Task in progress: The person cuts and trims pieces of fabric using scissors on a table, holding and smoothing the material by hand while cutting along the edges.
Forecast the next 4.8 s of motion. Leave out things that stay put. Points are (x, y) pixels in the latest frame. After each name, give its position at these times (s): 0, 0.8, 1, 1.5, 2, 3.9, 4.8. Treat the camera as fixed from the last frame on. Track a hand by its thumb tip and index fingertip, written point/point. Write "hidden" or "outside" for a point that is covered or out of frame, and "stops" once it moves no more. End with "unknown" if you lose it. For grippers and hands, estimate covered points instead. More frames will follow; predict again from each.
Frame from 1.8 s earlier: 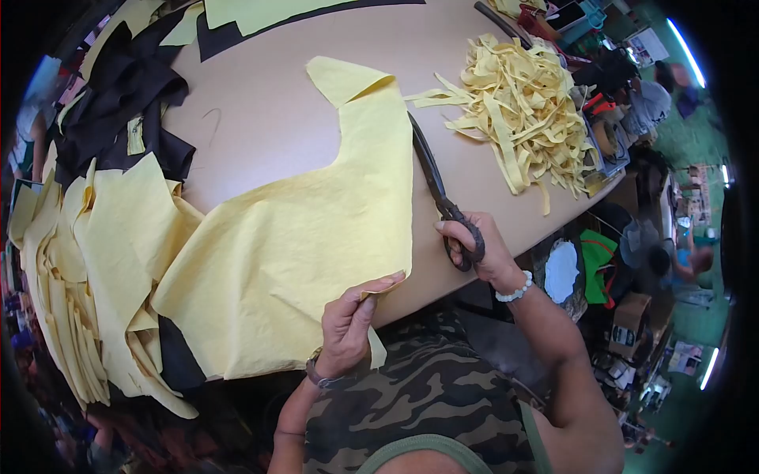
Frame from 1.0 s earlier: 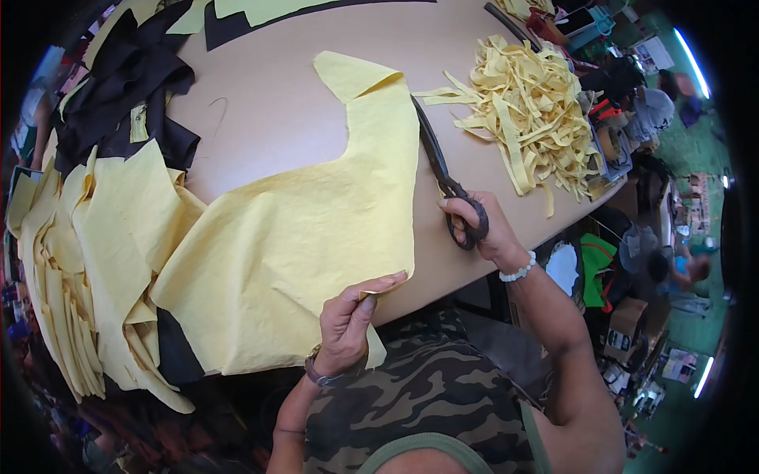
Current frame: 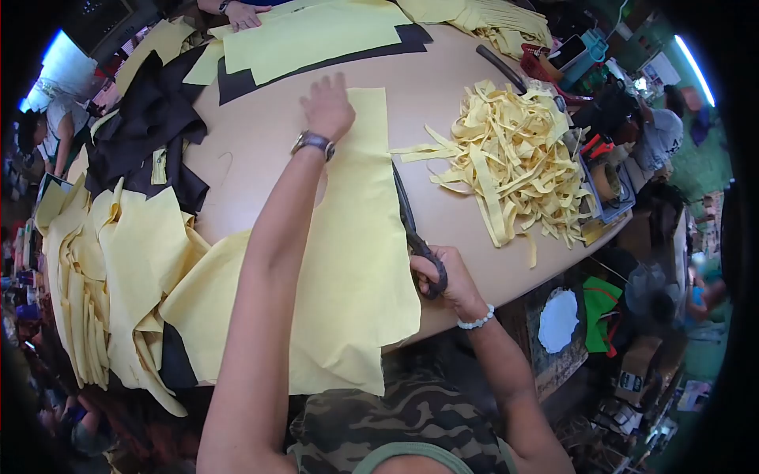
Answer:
large black scissors: (413, 237) (412, 230) (413, 234) (425, 215) (425, 217) (432, 223) (424, 245)
left hand: (346, 100)/(338, 82) (347, 155)/(337, 121) (355, 157)/(339, 115) (373, 177)/(342, 101) (374, 179)/(339, 98) unknown
right hand: (408, 258)/(416, 271) (408, 284)/(418, 289) (417, 299)/(419, 296) (421, 293)/(422, 283) (416, 293)/(420, 284) (414, 291)/(419, 283) (409, 317)/(414, 305)

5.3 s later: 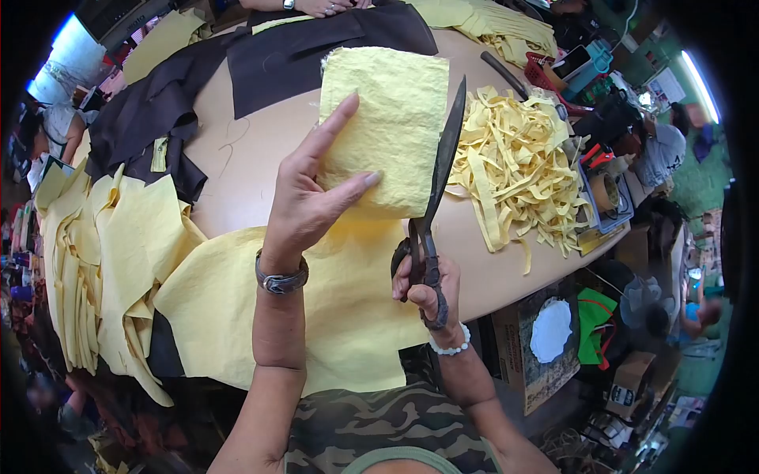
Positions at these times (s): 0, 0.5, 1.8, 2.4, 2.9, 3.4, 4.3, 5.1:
large black scissors: (421, 223) (410, 214) (381, 169) (341, 111) (341, 111) (341, 111) (341, 111) (377, 129)
large yellow fabric panel: (334, 270) (328, 260) (288, 294) (266, 308) (261, 301) (238, 309) (174, 256) (183, 276)
long thin yellow fabric strip: hidden hidden (349, 167) (346, 221) hidden hidden hidden hidden
left hand: (377, 177)/(354, 96) (365, 176)/(341, 96) (240, 255)/(221, 205) (176, 274)/(165, 236) (285, 218)/(285, 162) (214, 336)/(179, 334) (198, 187)/(197, 158) (330, 274)/(331, 253)
right hand: (402, 293)/(404, 272) (390, 279)/(397, 266) (388, 220)/(408, 227) (351, 223)/(355, 200) (449, 100)/(455, 78) (417, 99)/(410, 83) (340, 196)/(342, 169) (392, 137)/(393, 140)

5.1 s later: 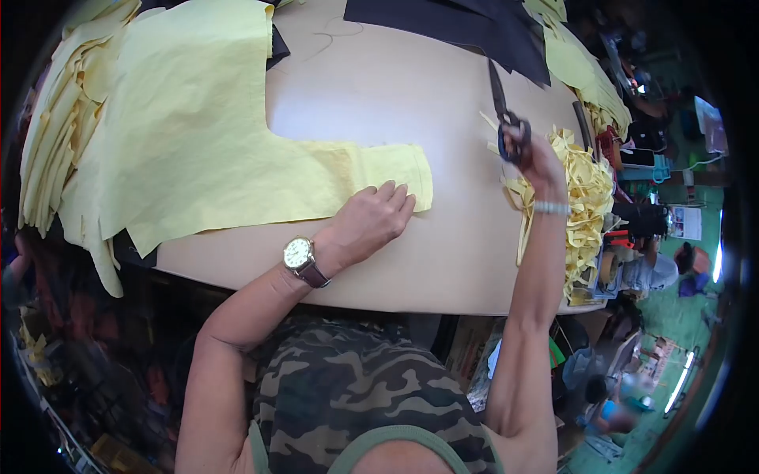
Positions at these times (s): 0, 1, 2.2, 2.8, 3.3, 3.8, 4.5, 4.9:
large black scissors: (504, 116) (438, 276) (437, 269) (438, 264) (448, 266) (456, 277) (454, 268) (456, 263)
large yellow fabric panel: (213, 148) (232, 153) (236, 157) (240, 152) (240, 138) (252, 109) (276, 100) (287, 98)
left hand: (390, 217)/(401, 198) (409, 223)/(422, 209) (409, 227)/(424, 214) (411, 230)/(426, 217) (422, 190)/(424, 176) (432, 192)/(446, 191) (435, 200)/(446, 198) (437, 203)/(447, 203)
right hand: (509, 129)/(503, 131) (423, 333)/(433, 332) (427, 319)/(435, 328) (426, 315)/(435, 325) (427, 325)/(440, 331) (429, 340)/(444, 339) (419, 333)/(432, 325) (418, 333)/(428, 320)

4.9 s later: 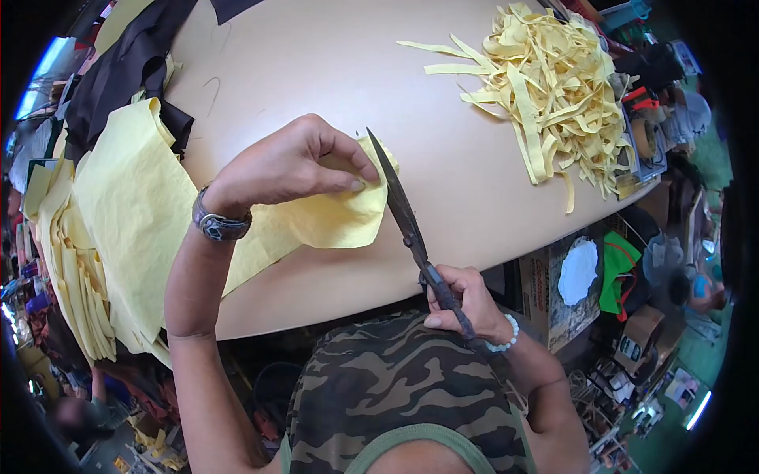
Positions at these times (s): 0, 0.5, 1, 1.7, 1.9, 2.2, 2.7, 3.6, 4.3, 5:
large black scissors: (415, 241) (411, 241) (412, 242) (419, 251) (424, 262) (447, 265) (443, 268) (438, 270) (430, 263) (430, 257)
large yellow fabric panel: (152, 213) (153, 214) (157, 213) (146, 216) (146, 218) (152, 240) stops
short yellow fabric strip: hidden hidden hidden hidden (401, 167) (430, 199) (404, 169) (394, 168) (395, 179) (403, 189)
left hand: (356, 188)/(374, 177) (355, 194)/(375, 184) (358, 194)/(372, 184) (362, 189)/(367, 181) (369, 183)/(358, 162) (388, 193)/(399, 123) (385, 198)/(398, 136) (385, 202)/(398, 137) (387, 215)/(397, 147) (385, 221)/(403, 150)
right hand: (419, 324)/(434, 300) (413, 325)/(431, 301) (413, 326)/(433, 303) (429, 338)/(435, 307) (438, 340)/(448, 319) (455, 342)/(468, 324) (448, 341)/(465, 323) (437, 335)/(461, 324) (428, 331)/(453, 320) (424, 324)/(452, 315)

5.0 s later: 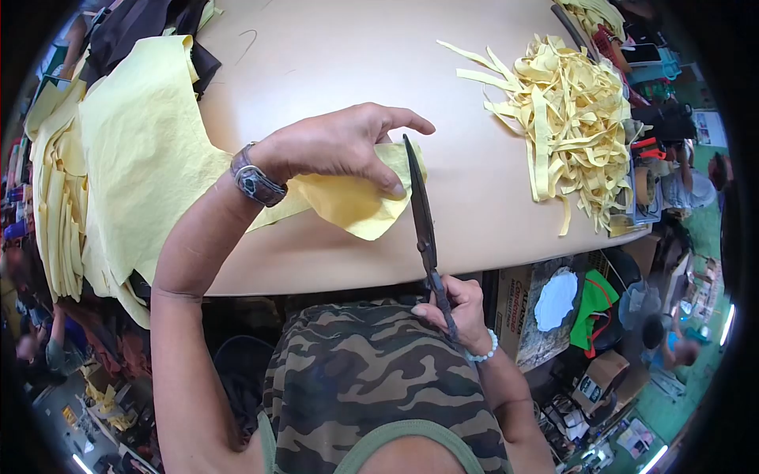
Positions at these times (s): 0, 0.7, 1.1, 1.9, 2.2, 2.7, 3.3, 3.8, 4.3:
large black scissors: (427, 246) (478, 89) (478, 89) (478, 89) (478, 89) (478, 89) (478, 89) (476, 79) (486, 106)
large yellow fabric panel: (157, 160) (97, 181) (126, 185) (149, 166) (149, 172) (161, 173) (143, 137) (268, 30) (275, 70)
short yellow fabric strip: (422, 168) (354, 216) hidden hidden hidden hidden hidden hidden hidden
left hand: (400, 193)/(429, 133) (168, 118)/(158, 66) (304, 112)/(295, 60) (213, 226)/(193, 199) (226, 253)/(205, 223) (234, 255)/(205, 225) (242, 242)/(221, 200) (244, 98)/(246, 71) (248, 202)/(231, 195)
right hand: (410, 312)/(438, 308) (362, 211)/(362, 169) (511, 97)/(509, 80) (167, 77)/(193, 54) (166, 34)/(174, 45) (185, 55)/(185, 54) unknown

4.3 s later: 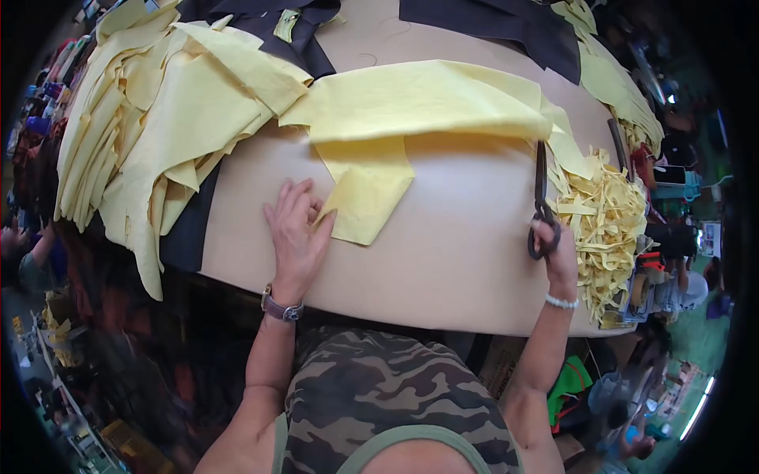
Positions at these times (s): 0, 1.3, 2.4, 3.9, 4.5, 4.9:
large black scissors: (542, 204) (479, 318) (480, 316) (473, 307) stops
large yellow fabric panel: (403, 113) (423, 151) (421, 157) (409, 162) (407, 166) (408, 170)
left hand: (332, 218)/(319, 206) (435, 301)/(453, 283) (434, 303)/(452, 287) (434, 312)/(449, 297) (434, 312)/(450, 299) (435, 319)/(451, 306)
right hand: (529, 226)/(532, 231) (479, 374)/(500, 365) (479, 360)/(500, 362) (474, 349)/(484, 354) (471, 346)/(485, 350) (467, 342)/(480, 344)

